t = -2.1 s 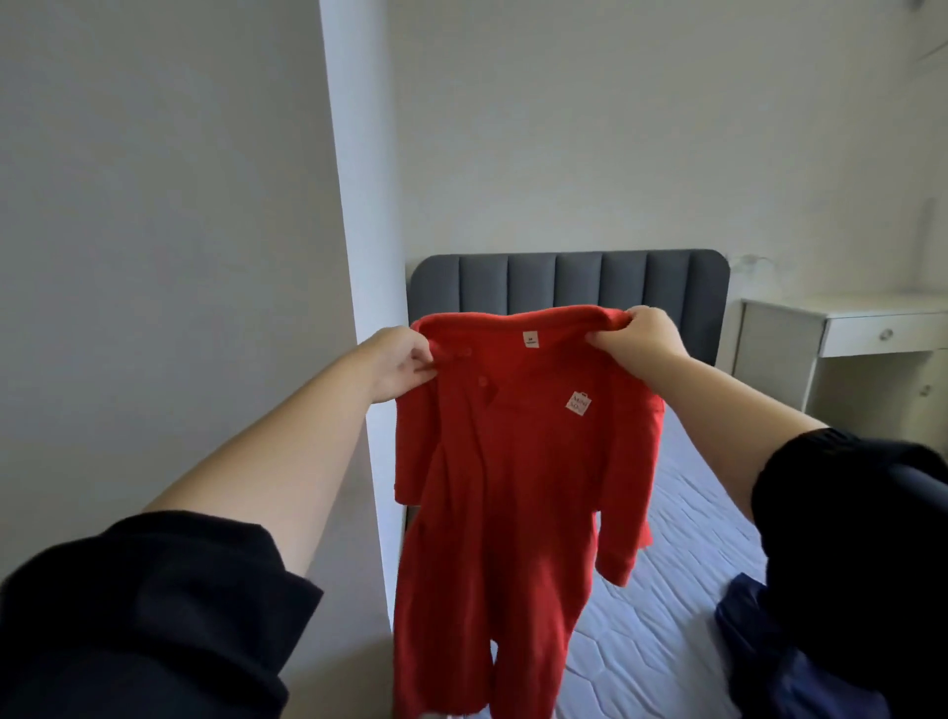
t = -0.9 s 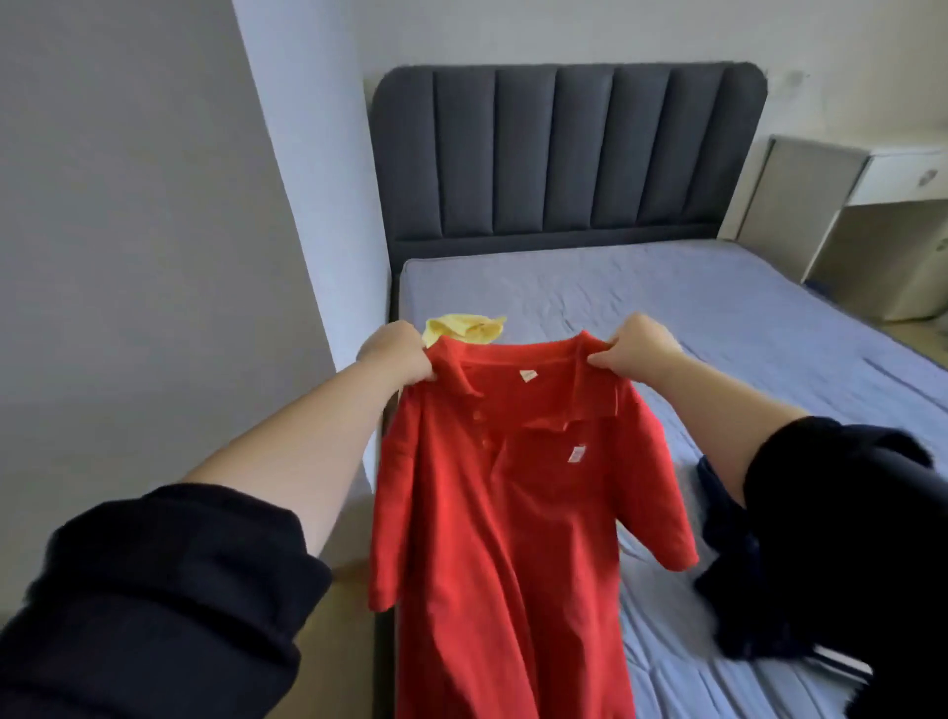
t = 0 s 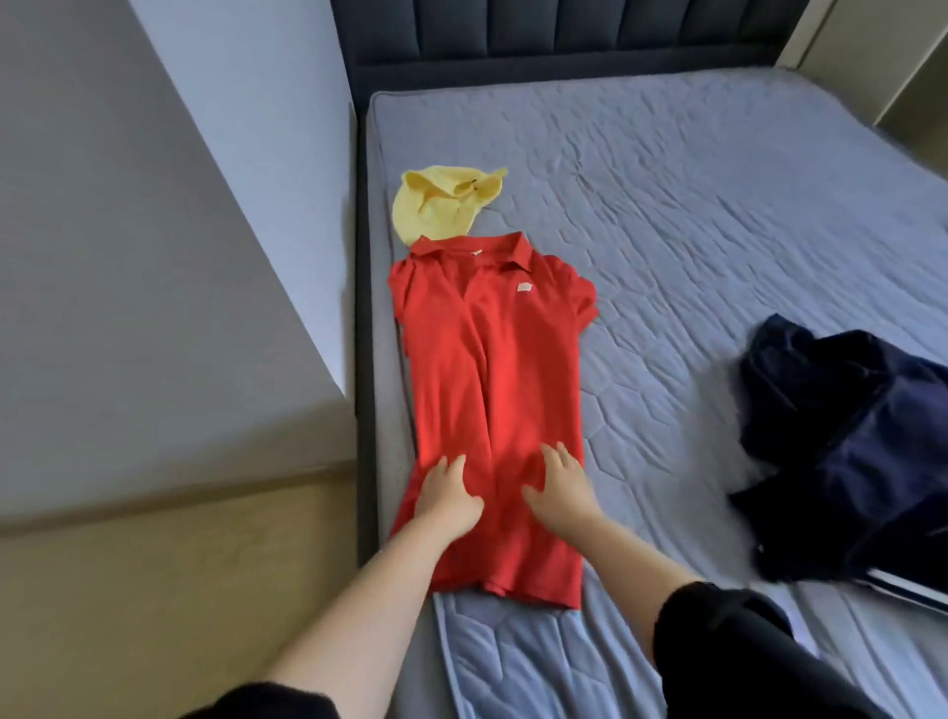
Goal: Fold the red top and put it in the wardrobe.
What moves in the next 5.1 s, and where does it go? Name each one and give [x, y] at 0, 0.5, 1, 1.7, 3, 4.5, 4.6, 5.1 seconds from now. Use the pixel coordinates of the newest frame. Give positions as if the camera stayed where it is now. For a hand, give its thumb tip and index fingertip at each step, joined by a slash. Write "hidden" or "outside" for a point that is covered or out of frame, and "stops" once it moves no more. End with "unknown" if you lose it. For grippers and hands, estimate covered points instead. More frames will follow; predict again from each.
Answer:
red polo shirt: [496, 400] [495, 408] [509, 417] [505, 419] [504, 429] [493, 415] [498, 414] [502, 424]
left hand: [476, 494]/[457, 448] [445, 547]/[432, 500] [407, 580]/[402, 518] [346, 585]/[344, 562] [439, 563]/[431, 556] [405, 549]/[422, 512] [382, 553]/[394, 509] [331, 604]/[350, 583]
right hand: [526, 486]/[548, 443] [585, 542]/[578, 549] [554, 576]/[558, 516] [543, 603]/[523, 583] [456, 546]/[478, 540] [656, 569]/[646, 545] [686, 568]/[680, 556] [701, 583]/[685, 571]

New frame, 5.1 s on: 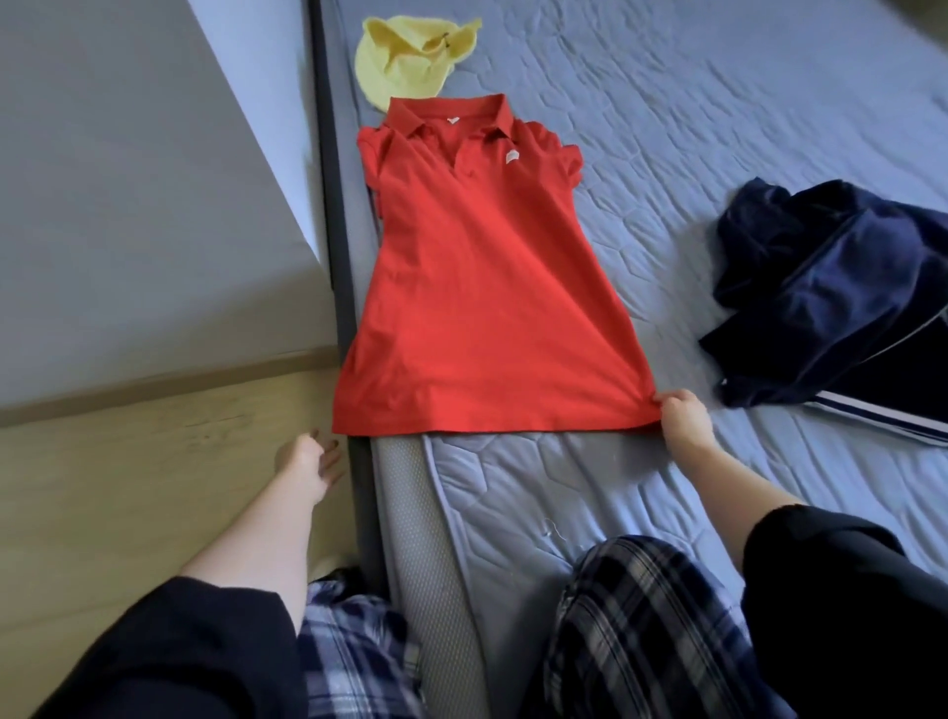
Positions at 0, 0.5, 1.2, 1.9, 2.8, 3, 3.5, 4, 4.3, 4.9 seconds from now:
red polo shirt: [481, 274] [482, 273] [496, 314] [502, 293] [511, 298] [500, 306] [500, 306] [500, 306] [500, 306] [476, 313]
left hand: [322, 445]/[338, 430] [333, 423]/[311, 408] [507, 252]/[495, 218] [504, 266]/[495, 235] [503, 264]/[493, 235] [503, 264]/[493, 235] [504, 265]/[491, 233] [402, 252]/[401, 216] [375, 215]/[369, 205] [376, 202]/[382, 201]
right hand: [668, 408]/[654, 404] [655, 416]/[674, 391] [561, 235]/[563, 251] [616, 150]/[616, 147] [638, 202]/[641, 206] [659, 209]/[660, 230] [621, 204]/[649, 184] [447, 260]/[494, 226] [440, 270]/[498, 230] [441, 277]/[497, 233]

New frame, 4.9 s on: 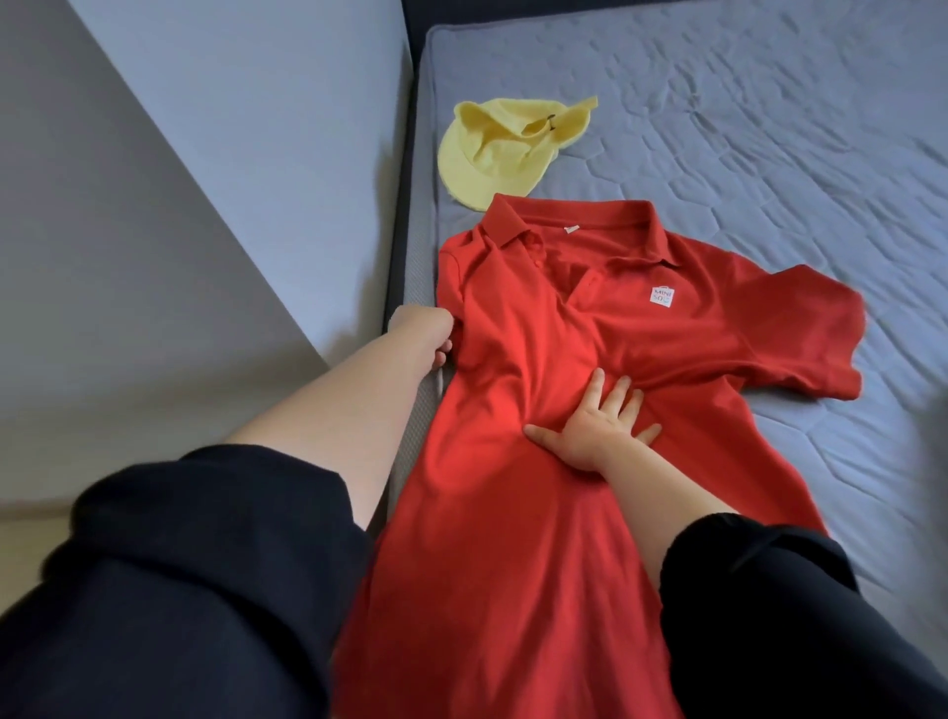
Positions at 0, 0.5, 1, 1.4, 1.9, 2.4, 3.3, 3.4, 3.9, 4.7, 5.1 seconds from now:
red polo shirt: [563, 474] [562, 467] [562, 466] [555, 461] [556, 458] [563, 462] [573, 487] [583, 486] [611, 501] [597, 490] [595, 485]
left hand: [440, 325]/[448, 324] [400, 302]/[363, 294] [416, 228]/[399, 228] [462, 273]/[400, 275] [349, 218]/[351, 202] [487, 290]/[509, 232] [431, 434]/[410, 461] [418, 452]/[389, 485] [412, 645]/[421, 670] [560, 684]/[552, 583] outside/[680, 694]
right hand: [518, 429]/[603, 368] [516, 426]/[602, 366] [516, 427]/[601, 368] [516, 425]/[601, 367] [515, 424]/[601, 366] [517, 425]/[600, 366] [532, 422]/[594, 369] [537, 446]/[574, 393] outside/[503, 594] [731, 634]/[723, 598] outside

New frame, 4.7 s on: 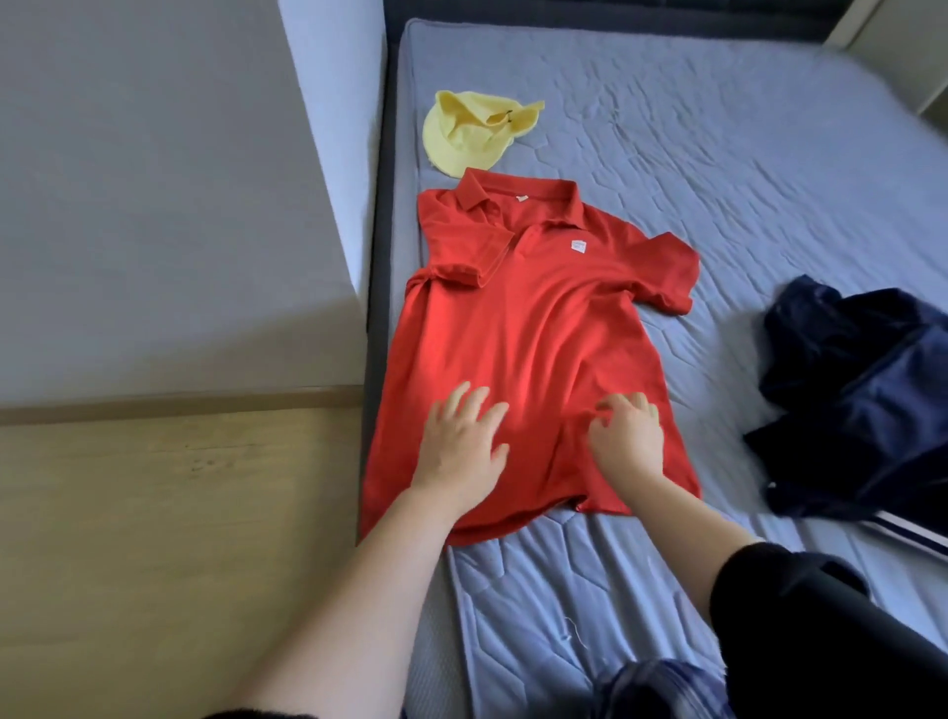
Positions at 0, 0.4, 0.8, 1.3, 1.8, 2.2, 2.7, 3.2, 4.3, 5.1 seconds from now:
red polo shirt: [533, 356] [532, 364] [530, 366] [514, 382] [524, 334] [540, 326] [532, 331] [532, 337] [547, 333] [556, 284]
left hand: [508, 444]/[504, 395] [514, 506]/[574, 462] [581, 519]/[591, 508] [456, 325]/[445, 293] [443, 287]/[434, 274] [421, 251]/[450, 266] [412, 306]/[393, 282] [469, 292]/[444, 260] [547, 296]/[541, 263] [547, 289]/[539, 264]
right hand: [603, 421]/[601, 409] [724, 481]/[729, 492] [684, 491]/[694, 452] [526, 322]/[532, 300] [463, 232]/[476, 235] [489, 239]/[496, 249] [517, 231]/[517, 230] [469, 240]/[453, 231] [598, 264]/[603, 251] [614, 213]/[631, 213]

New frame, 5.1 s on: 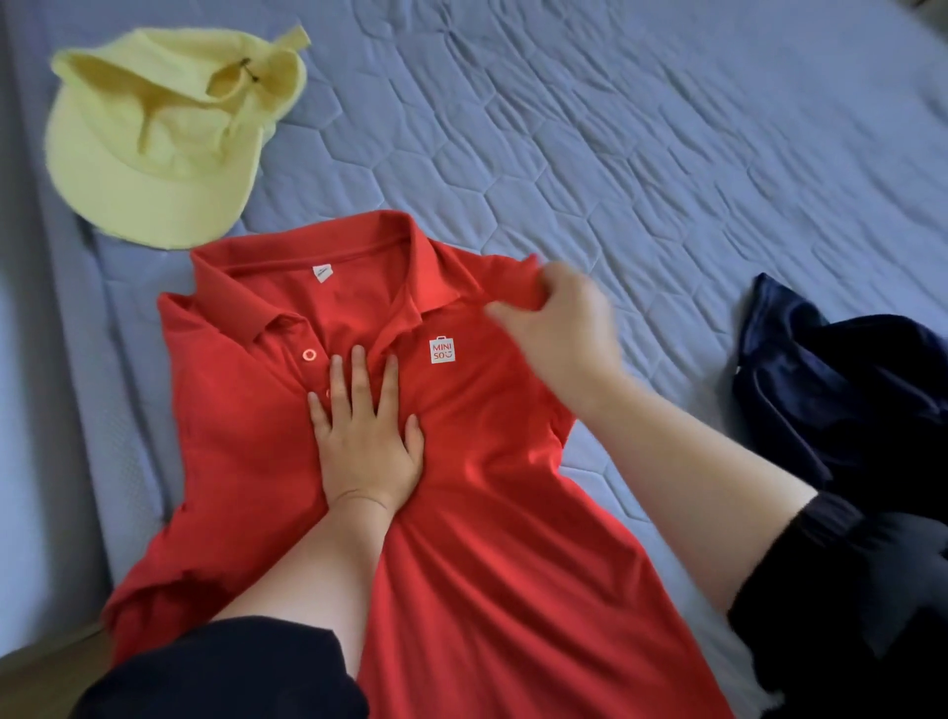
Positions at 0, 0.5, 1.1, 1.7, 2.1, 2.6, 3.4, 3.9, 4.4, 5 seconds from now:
red polo shirt: [415, 497] [421, 522] [443, 550] [394, 539] [393, 495] [383, 543] outside outside outside outside
left hand: [409, 419]/[386, 364] [371, 421]/[381, 367] [411, 428]/[426, 394] [220, 389]/[160, 333] [211, 353]/[184, 336] [163, 330]/[150, 312] outside outside outside/[309, 705] [331, 714]/[321, 703]
right hand: [482, 303]/[513, 295] [506, 405]/[531, 359] [505, 463]/[496, 437] [476, 332]/[499, 310] [469, 298]/[474, 293] [478, 297]/[499, 294] [636, 552]/[625, 515] [577, 605]/[554, 583] [531, 616]/[544, 607] [532, 610]/[535, 621]

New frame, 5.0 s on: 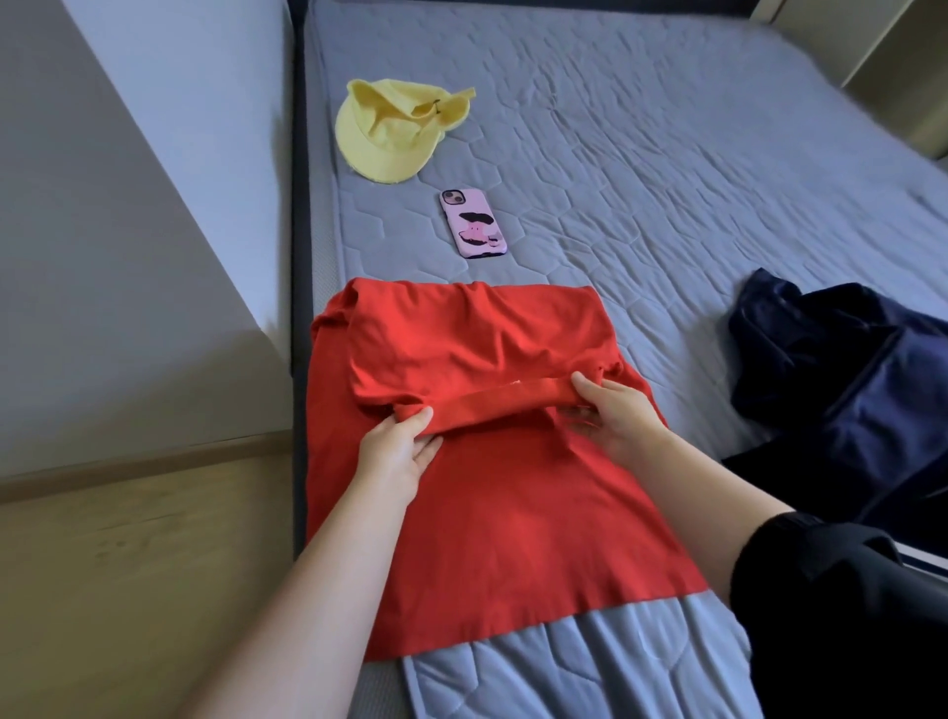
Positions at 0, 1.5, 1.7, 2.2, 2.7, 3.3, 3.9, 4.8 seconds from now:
red polo shirt: [496, 460] [477, 454] [477, 451] [487, 373] [492, 413] [484, 430] [474, 431] [482, 429]
left hand: [433, 410]/[428, 402] [416, 335]/[389, 281] [423, 334]/[400, 255] [367, 201]/[367, 189] [366, 427]/[394, 400] [436, 459]/[452, 412] [370, 401]/[349, 367] [467, 479]/[448, 423]
right hand: [567, 378]/[569, 381] [531, 331]/[545, 291] [529, 326]/[510, 270] [589, 220]/[579, 210] [606, 400]/[599, 396] [541, 434]/[536, 422] [588, 394]/[615, 374] [656, 448]/[673, 479]

